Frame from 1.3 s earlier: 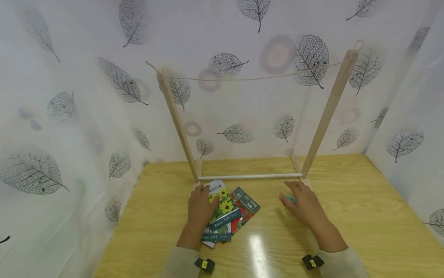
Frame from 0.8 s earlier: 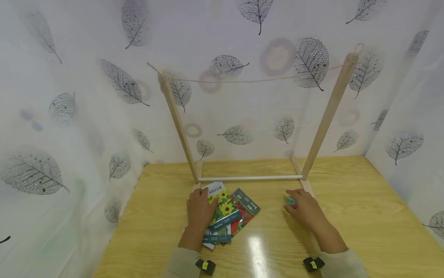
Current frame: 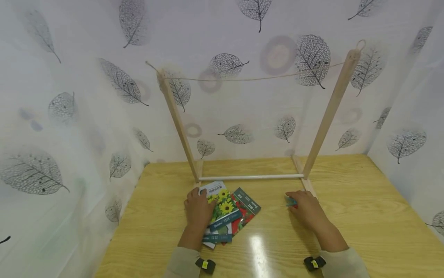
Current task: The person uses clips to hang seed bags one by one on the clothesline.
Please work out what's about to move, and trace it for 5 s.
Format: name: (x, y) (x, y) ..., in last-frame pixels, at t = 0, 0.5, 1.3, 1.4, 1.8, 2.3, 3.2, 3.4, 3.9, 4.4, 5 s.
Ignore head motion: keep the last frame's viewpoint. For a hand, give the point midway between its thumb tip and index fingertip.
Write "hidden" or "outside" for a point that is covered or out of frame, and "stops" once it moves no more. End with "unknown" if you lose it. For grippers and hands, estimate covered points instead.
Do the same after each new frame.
yellow sunflower seed packet: (221, 205) (219, 205) (219, 205) (219, 205) (218, 204) (216, 207) (215, 200) (216, 198) (216, 192) (214, 187) (211, 183)
light blue clip: (291, 202) (293, 202) (293, 203) (293, 203) (293, 202) (292, 201) (288, 195) (286, 195) (283, 191) (283, 186) (278, 179)
left hand: (210, 196) (207, 196) (198, 191) (198, 190) (197, 188) (200, 189) (201, 183) (203, 183) (202, 178) (201, 174) (198, 168)
right hand: (288, 202) (288, 204) (288, 204) (287, 204) (288, 202) (288, 200) (286, 194) (285, 194) (282, 191) (282, 185) (280, 179)

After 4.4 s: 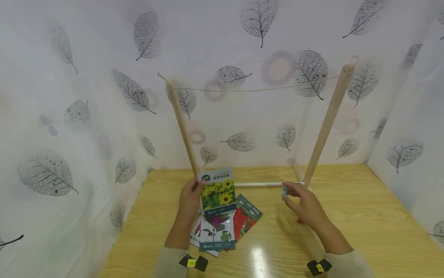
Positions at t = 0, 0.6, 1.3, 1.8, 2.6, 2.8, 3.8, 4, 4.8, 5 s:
yellow sunflower seed packet: (217, 192) (215, 188) (212, 182) (210, 178) (208, 169) (207, 168) (206, 156) (205, 155) (203, 148) (203, 147)
light blue clip: (284, 192) (280, 185) (277, 176) (273, 168) (270, 151) (267, 147) (255, 125) (253, 122) (241, 102) (237, 97)
left hand: (205, 179) (202, 174) (198, 168) (195, 163) (193, 154) (193, 153) (190, 141) (189, 138) (188, 131) (187, 130)
right hand: (283, 191) (281, 185) (278, 175) (274, 168) (273, 150) (270, 144) (259, 122) (257, 118) (242, 100) (238, 94)

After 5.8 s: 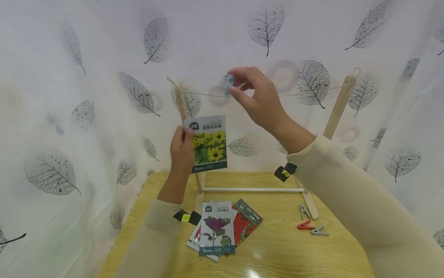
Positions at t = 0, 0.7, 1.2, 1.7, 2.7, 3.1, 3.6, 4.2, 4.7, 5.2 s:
yellow sunflower seed packet: (207, 144) (207, 141) (206, 139) (206, 138) (205, 135) (204, 135) (204, 134) (200, 132) stops
light blue clip: (228, 85) (208, 80) (200, 82) (198, 83) (198, 94) stops
left hand: (192, 127) (190, 123) (189, 121) (189, 120) (187, 117) (187, 116) (187, 115) (183, 116) (175, 120) (176, 125)
right hand: (228, 81) (208, 74) (199, 74) (197, 73) (195, 85) (194, 88) (193, 89) (195, 88) (200, 86) (216, 84)

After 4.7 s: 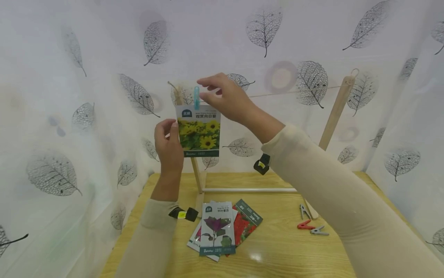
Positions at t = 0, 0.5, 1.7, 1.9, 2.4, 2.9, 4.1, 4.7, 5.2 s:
left hand: (174, 121) (175, 125) (183, 140) (185, 143) (189, 148) (193, 154) (202, 169) (203, 176) (205, 183)
right hand: (199, 87) (215, 85) (236, 117) (237, 121) (241, 128) (246, 135) (262, 156) (271, 166) (280, 175)

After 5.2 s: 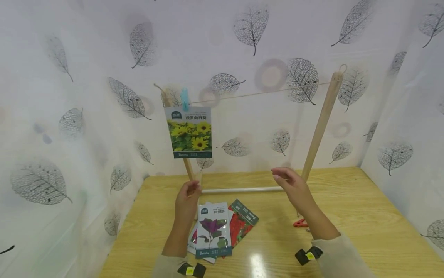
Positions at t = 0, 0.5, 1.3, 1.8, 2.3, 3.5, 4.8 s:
left hand: (199, 185) (199, 191) (200, 197) (202, 200) (202, 206) (203, 209) (203, 210)
right hand: (273, 174) (282, 182) (295, 192) (300, 193) (301, 198) (296, 222) (296, 222)

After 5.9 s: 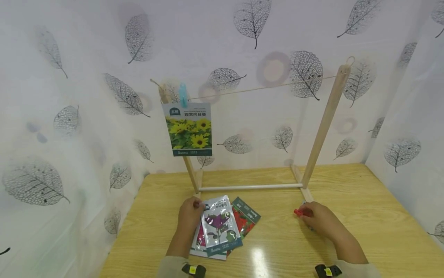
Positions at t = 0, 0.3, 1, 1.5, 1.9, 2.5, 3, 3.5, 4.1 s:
purple-leaf plant seed packet: (221, 225) (219, 223) (219, 221) (220, 220) (220, 219) (221, 215) (223, 214) (222, 212) (220, 208)
red clip: (299, 212) (300, 210) (300, 211) (299, 208) (298, 206) (297, 203) (299, 200) (302, 197) (302, 196)
left hand: (202, 205) (202, 201) (202, 197) (203, 196) (204, 194) (205, 193) (205, 192) (206, 190) (204, 188)
right hand: (299, 216) (299, 214) (298, 212) (299, 210) (298, 207) (298, 205) (300, 198) (304, 190) (302, 192)

